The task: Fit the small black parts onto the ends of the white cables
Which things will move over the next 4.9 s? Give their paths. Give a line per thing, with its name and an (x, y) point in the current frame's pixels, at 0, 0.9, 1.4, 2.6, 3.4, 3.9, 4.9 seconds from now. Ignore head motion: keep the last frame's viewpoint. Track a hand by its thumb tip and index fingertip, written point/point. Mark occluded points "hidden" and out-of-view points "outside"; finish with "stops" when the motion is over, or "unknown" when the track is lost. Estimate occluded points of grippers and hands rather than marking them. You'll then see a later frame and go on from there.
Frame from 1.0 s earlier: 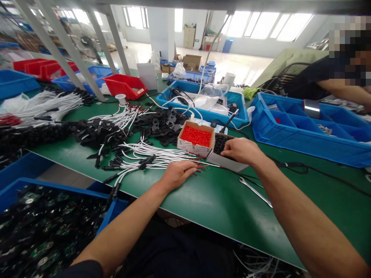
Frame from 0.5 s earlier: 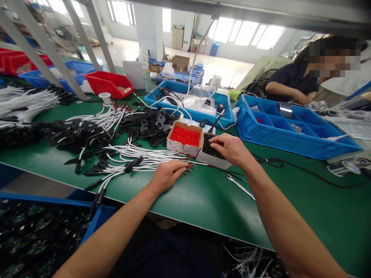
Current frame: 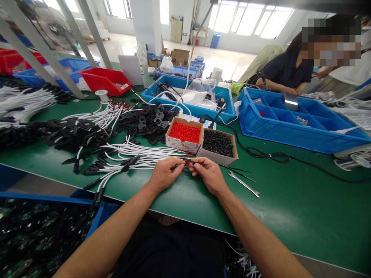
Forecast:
white cable with black bracket: (131, 163) (138, 165) (140, 166) (137, 166) (140, 165) stops
small black cap: (192, 163) (187, 169) (186, 170) hidden hidden hidden hidden
left hand: (182, 166)/(185, 164) (182, 170)/(190, 163) (182, 171)/(186, 166) (186, 172)/(186, 172) (183, 166)/(186, 162) (184, 168)/(187, 166) (184, 168)/(187, 167)
right hand: (193, 165)/(191, 161) (189, 172)/(187, 169) (188, 171)/(188, 171) (184, 138)/(188, 137) (197, 165)/(197, 161) (196, 167)/(195, 163) (195, 168)/(194, 165)

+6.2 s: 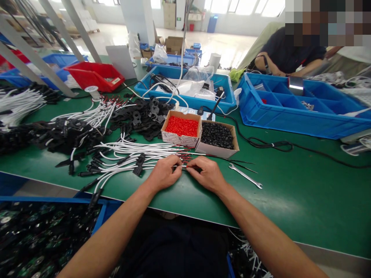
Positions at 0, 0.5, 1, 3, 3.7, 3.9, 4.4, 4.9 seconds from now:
white cable with black bracket: (139, 164) (140, 164) (140, 163) (48, 119) hidden hidden hidden hidden
flat black bracket: hidden hidden hidden hidden hidden (169, 155) (189, 158) (203, 145)
left hand: (180, 166)/(181, 167) (180, 168)/(182, 169) (180, 166)/(181, 167) (82, 97)/(74, 91) (111, 119)/(111, 119) (154, 149)/(158, 150) (171, 167)/(168, 164) (164, 162)/(163, 162)
right hand: (188, 168)/(188, 168) (189, 169)/(188, 170) (189, 168)/(188, 169) (190, 162)/(189, 158) (192, 163)/(190, 159) (189, 167)/(189, 155) (196, 157)/(197, 157) (210, 150)/(212, 148)

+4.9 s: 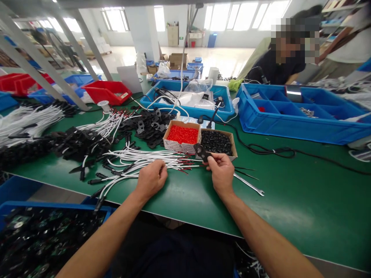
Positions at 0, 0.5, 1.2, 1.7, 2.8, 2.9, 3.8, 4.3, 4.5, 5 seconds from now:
white cable with black plug: (138, 176) (146, 176) (146, 177) (146, 174) (131, 177) (131, 176) (132, 176) (135, 175) (138, 176) (139, 176)
flat black bracket: (202, 152) (195, 156) (178, 175) hidden (146, 172) (146, 172) (146, 172) (146, 172) (147, 172) (150, 173)
small black cap: hidden hidden hidden hidden hidden (211, 148) (191, 167) (191, 168) (189, 171) hidden
left hand: (165, 168)/(165, 168) (174, 171)/(175, 168) (174, 166)/(176, 160) (161, 158)/(163, 145) (183, 172)/(188, 170) (184, 172)/(188, 169) (181, 169)/(184, 167) (183, 171)/(185, 171) (181, 174)/(189, 169) (182, 173)/(185, 172)
right hand: (208, 157)/(210, 155) (202, 159)/(205, 160) (184, 179)/(187, 173) (187, 172)/(187, 171) (214, 150)/(215, 150) (214, 151)/(213, 151) (190, 171)/(193, 166) (191, 172)/(193, 169) (192, 173)/(190, 170) (190, 173)/(188, 170)

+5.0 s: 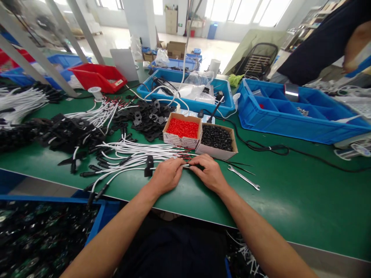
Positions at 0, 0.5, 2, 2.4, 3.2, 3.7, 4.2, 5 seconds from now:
white cable with black plug: (139, 169) (133, 168) (134, 168) (146, 167) (146, 169) (148, 168) (148, 167) (141, 165)
flat black bracket: (149, 166) (151, 165) (142, 166) (144, 165) (141, 165) stops
right hand: (190, 166)/(189, 164) (186, 168)/(190, 169) (197, 162)/(199, 161) (195, 165)/(194, 164) (195, 166)/(194, 165) (192, 165)/(193, 166) (193, 167)/(191, 168) (188, 164)/(187, 165)

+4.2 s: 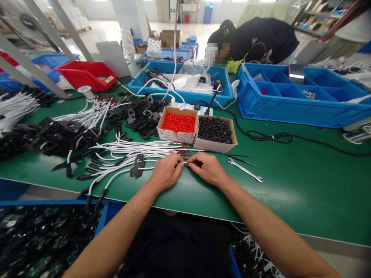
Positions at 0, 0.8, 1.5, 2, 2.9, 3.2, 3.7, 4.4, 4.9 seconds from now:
white cable with black plug: (136, 170) (132, 169) (116, 152) (95, 140) (58, 118) stops
white cable with black plug: hidden hidden (126, 167) (126, 167) (126, 167) (126, 167) (125, 173) (129, 170) (135, 176)
flat black bracket: (137, 166) (135, 166) (121, 173) hidden hidden hidden hidden hidden hidden
flat black bracket: hidden hidden hidden hidden (166, 145) (182, 153) (192, 144) (190, 146) (176, 161)
left hand: (182, 164)/(182, 164) (181, 160)/(181, 162) (121, 135)/(127, 134) unknown
right hand: (191, 164)/(189, 164) (185, 161)/(183, 162) (185, 164)/(187, 152) (181, 168)/(175, 166) (184, 167)/(182, 157) (188, 159)/(187, 156) (197, 150)/(195, 146) (194, 153)/(198, 153) (183, 168)/(185, 163)

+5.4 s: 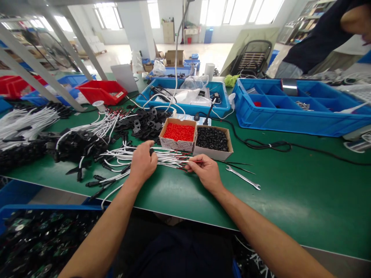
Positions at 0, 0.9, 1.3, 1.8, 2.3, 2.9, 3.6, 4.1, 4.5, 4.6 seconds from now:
white cable with black plug: (142, 171) (129, 178) (129, 177) (135, 175) (138, 173) (139, 174) (133, 174) (127, 176) stops
flat black bracket: (152, 154) (148, 161) (148, 161) (148, 161) (148, 161) (148, 160) (152, 162) (148, 164) stops
small black cap: hidden hidden (201, 138) (189, 159) (188, 161) (184, 167) hidden hidden hidden hidden
left hand: (156, 153)/(156, 145) (182, 171)/(188, 167) (179, 166)/(183, 165) (179, 164)/(182, 163) (180, 164)/(183, 163) (180, 167)/(183, 160) (184, 172)/(189, 167) (181, 170)/(182, 170) stops
right hand: (189, 162)/(190, 161) (202, 143)/(202, 142) (204, 140)/(204, 138) (191, 161)/(190, 158) (190, 162)/(190, 159) (186, 168)/(184, 166) (189, 152)/(186, 149) (181, 138)/(183, 137) (181, 137)/(182, 137) (181, 135)/(182, 136)

